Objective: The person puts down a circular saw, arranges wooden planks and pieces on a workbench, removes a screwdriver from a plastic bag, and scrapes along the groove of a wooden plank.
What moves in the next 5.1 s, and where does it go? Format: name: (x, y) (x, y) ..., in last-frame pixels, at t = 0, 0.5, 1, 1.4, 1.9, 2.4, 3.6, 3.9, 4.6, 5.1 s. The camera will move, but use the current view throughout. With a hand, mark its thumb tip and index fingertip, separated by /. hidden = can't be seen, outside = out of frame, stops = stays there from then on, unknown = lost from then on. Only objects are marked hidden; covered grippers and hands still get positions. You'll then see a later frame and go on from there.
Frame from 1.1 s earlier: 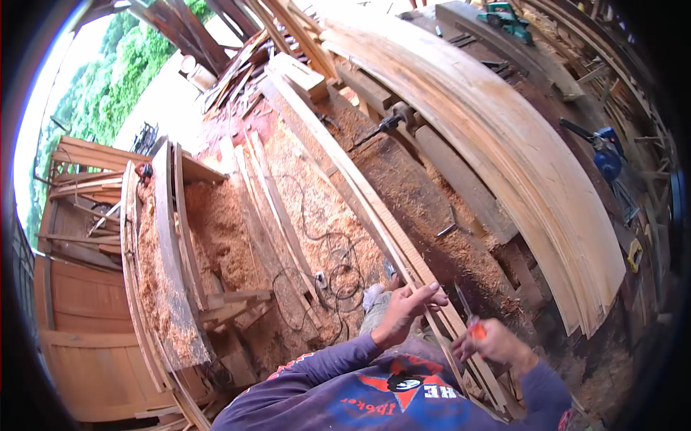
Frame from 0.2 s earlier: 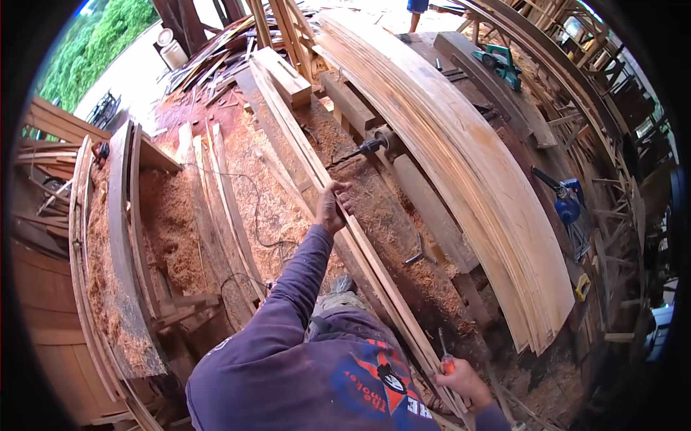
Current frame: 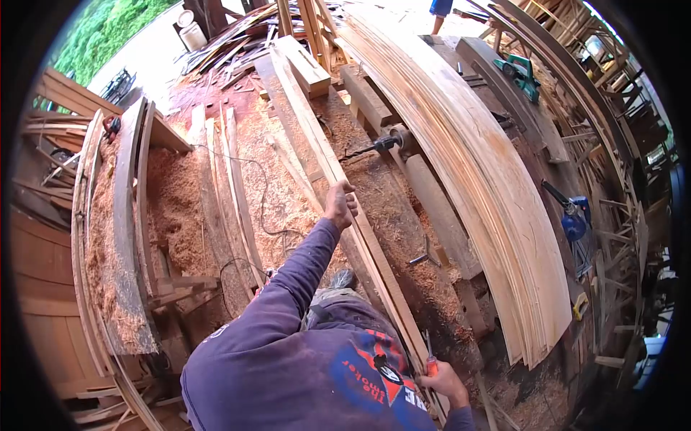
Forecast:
orange-handled screwdriver: (431, 362) (445, 358) (459, 384) (510, 390) (559, 350) (570, 232) (531, 204) (530, 208) stops
long thin wooden strip: (356, 224) (365, 222) (373, 221) (496, 220) (546, 190) (518, 138) (542, 185) (511, 155) stops
left hand: (353, 184)/(350, 188) (353, 181)/(351, 185) (391, 198)/(394, 196) (483, 143)/(485, 149) (386, 229)/(372, 203) (378, 225)/(372, 209) (382, 224)/(378, 216) (378, 224)/(375, 217) (372, 226)/(358, 208) (285, 347)/(281, 341)
right hand: (419, 380)/(428, 378) (434, 377)/(442, 373) (447, 400)/(455, 395) (499, 394)/(508, 392) (558, 352)/(565, 350) (564, 234)/(570, 233) (532, 212)/(540, 207) (532, 218)/(541, 212) (459, 336)/(477, 312) (373, 375)/(372, 351)

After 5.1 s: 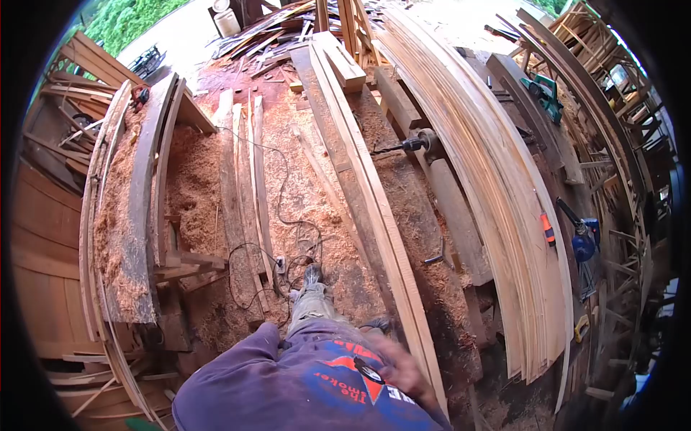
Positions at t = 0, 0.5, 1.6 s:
left hand: (288, 334)/(284, 327) (245, 257)/(247, 261) (358, 117)/(332, 109)
right hand: (386, 360)/(386, 336) (283, 280)/(288, 280) (547, 230)/(559, 221)

